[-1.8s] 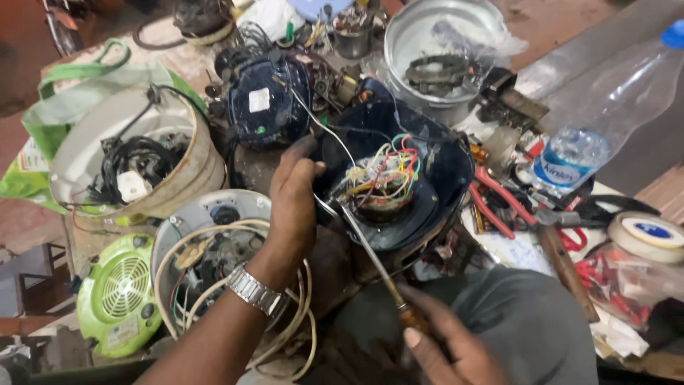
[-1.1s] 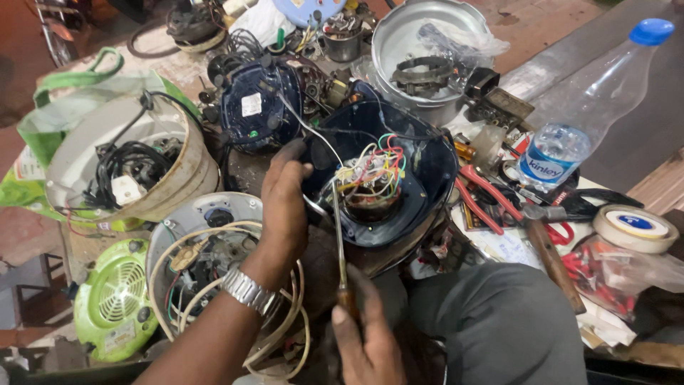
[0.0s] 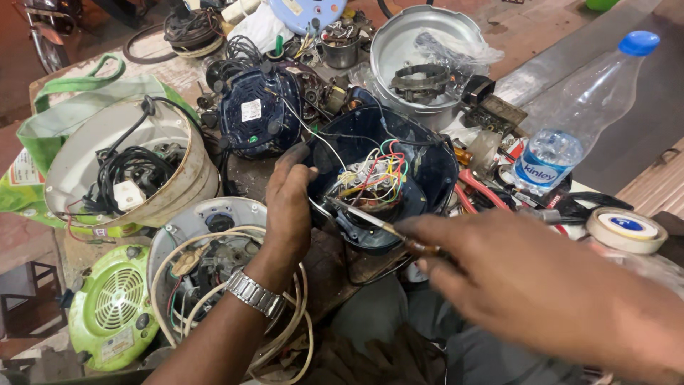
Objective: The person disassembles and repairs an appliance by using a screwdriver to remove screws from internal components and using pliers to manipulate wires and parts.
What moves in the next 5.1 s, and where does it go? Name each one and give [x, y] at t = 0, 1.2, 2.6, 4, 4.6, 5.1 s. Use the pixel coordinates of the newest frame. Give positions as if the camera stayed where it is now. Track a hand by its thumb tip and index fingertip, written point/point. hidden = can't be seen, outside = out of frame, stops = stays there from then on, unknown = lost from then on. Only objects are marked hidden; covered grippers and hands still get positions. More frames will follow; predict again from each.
long screwdriver with amber and black handle: [404, 235] [392, 293] [377, 292] [404, 273] [397, 263] [371, 268]
left hand: [304, 171]/[307, 148] [301, 167]/[304, 145] [302, 168]/[308, 147] [320, 177]/[326, 184] [348, 185]/[336, 190] [341, 177]/[340, 180]
right hand: [422, 270]/[404, 235] [410, 345]/[400, 287] [373, 323]/[380, 274] [413, 307]/[410, 258] [414, 301]/[402, 259] [387, 315]/[375, 256]

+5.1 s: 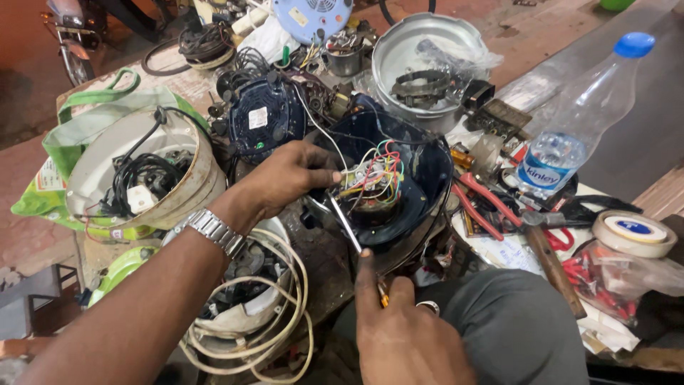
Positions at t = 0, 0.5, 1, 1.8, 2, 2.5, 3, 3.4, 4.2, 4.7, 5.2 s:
long screwdriver with amber and black handle: [370, 267] [407, 242] [398, 234] [375, 218] [387, 229] [342, 260] [408, 279] [402, 287] [356, 285] [391, 282] [388, 282]
left hand: [341, 180]/[341, 182] [345, 183]/[340, 188] [345, 183]/[340, 189] [342, 183]/[344, 185] [345, 182]/[343, 186] [344, 173]/[341, 181] [348, 204]/[340, 201] [347, 199]/[336, 200] [347, 191]/[338, 198] stops
right hand: [384, 313]/[374, 256] [416, 257]/[396, 233] [415, 251]/[401, 231] [422, 252]/[388, 219] [397, 253]/[379, 227] [346, 270]/[342, 256] [419, 319]/[414, 278] [406, 320]/[398, 274] [360, 308]/[359, 281] [403, 320]/[397, 285] [400, 315]/[392, 278]

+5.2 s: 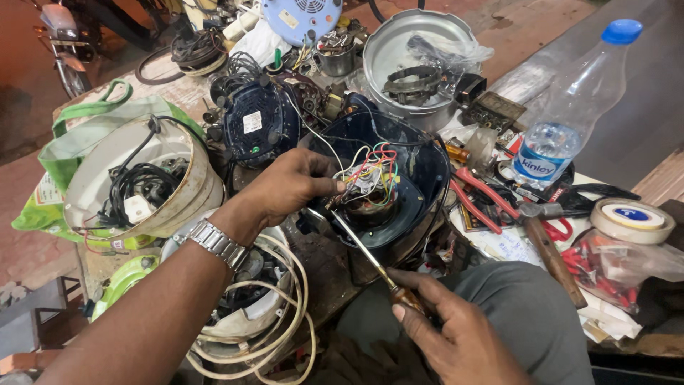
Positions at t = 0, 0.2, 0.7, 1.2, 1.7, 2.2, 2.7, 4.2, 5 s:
long screwdriver with amber and black handle: [388, 279] [384, 281] [359, 274] [388, 276] [379, 282] [356, 271] [375, 278] [370, 278] [382, 283]
right hand: [401, 311]/[391, 275] [392, 311]/[384, 279] [365, 298]/[367, 273] [397, 311]/[390, 275] [385, 311]/[379, 271] [362, 291]/[359, 268] [382, 305]/[377, 272] [374, 309]/[378, 275] [387, 308]/[384, 270]

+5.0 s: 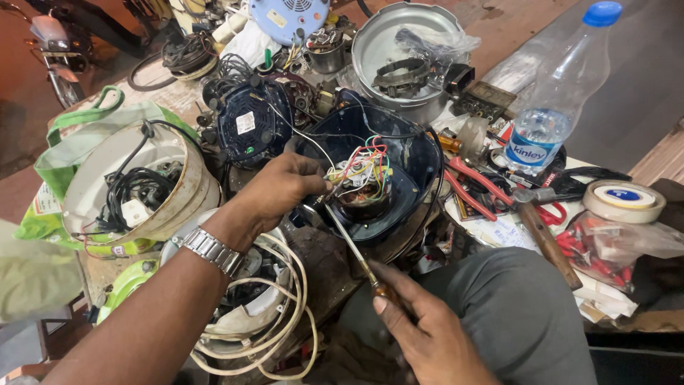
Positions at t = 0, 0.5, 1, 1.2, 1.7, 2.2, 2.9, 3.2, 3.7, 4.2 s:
long screwdriver with amber and black handle: [373, 279] [365, 273] [380, 270] [371, 267] [396, 288] [494, 285] [503, 277] [505, 279] [502, 277] [497, 280]
left hand: [328, 187]/[325, 192] [329, 185]/[334, 188] [331, 186]/[329, 191] [329, 186]/[331, 189] [333, 183]/[332, 190] [312, 151]/[297, 144] [326, 196]/[317, 178] [329, 192]/[327, 190] [326, 189]/[318, 183] [325, 197]/[320, 187]
right hand: [377, 304]/[375, 266] [369, 295]/[364, 263] [389, 293]/[377, 265] [383, 290]/[371, 263] [410, 314]/[399, 280] [505, 319]/[509, 283] [514, 313]/[520, 280] [514, 310]/[518, 276] [511, 312]/[515, 278] [502, 311]/[507, 277]

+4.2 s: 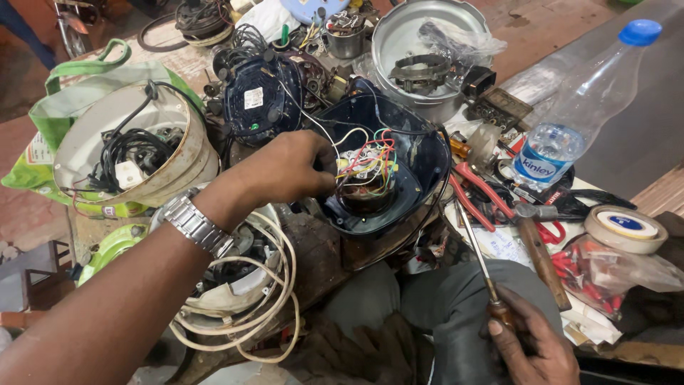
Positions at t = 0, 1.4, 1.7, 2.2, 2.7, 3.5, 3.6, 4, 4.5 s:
long screwdriver with amber and black handle: [493, 292] [386, 265] [384, 270] [375, 264] [367, 269] [372, 274] [373, 273] [360, 274] [385, 267]
left hand: [331, 185]/[326, 175] [342, 169]/[337, 177] [342, 173]/[339, 177] [342, 176]/[340, 178] [344, 174]/[339, 176] [345, 173]/[339, 177] [344, 172]/[341, 175] [345, 169]/[343, 174] [348, 173]/[344, 180]
right hand: [494, 324]/[503, 290] [399, 295]/[392, 269] [396, 300]/[389, 274] [386, 282]/[376, 261] [374, 298]/[374, 265] [384, 294]/[371, 263] [384, 294]/[372, 262] [366, 293]/[367, 259] [396, 286]/[384, 259]

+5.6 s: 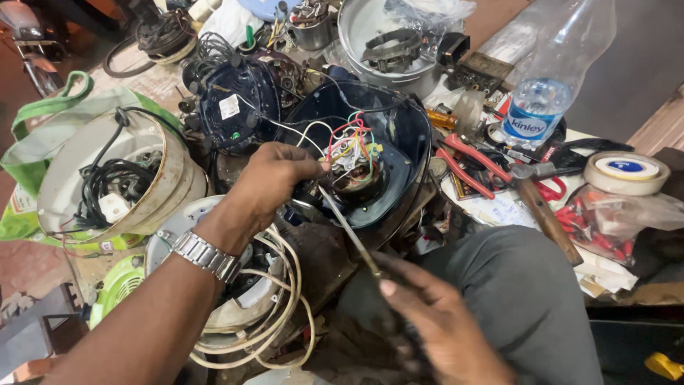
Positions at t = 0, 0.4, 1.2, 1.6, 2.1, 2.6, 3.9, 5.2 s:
long screwdriver with amber and black handle: [372, 265] [387, 260] [403, 260] [430, 218] [400, 209] [349, 225] [335, 231] [331, 242]
right hand: [385, 288]/[373, 264] [400, 277]/[386, 254] [420, 304]/[419, 261] [483, 248]/[484, 209] [455, 222]/[465, 203] [386, 291]/[380, 253] [360, 289]/[353, 279] [305, 322]/[296, 312]

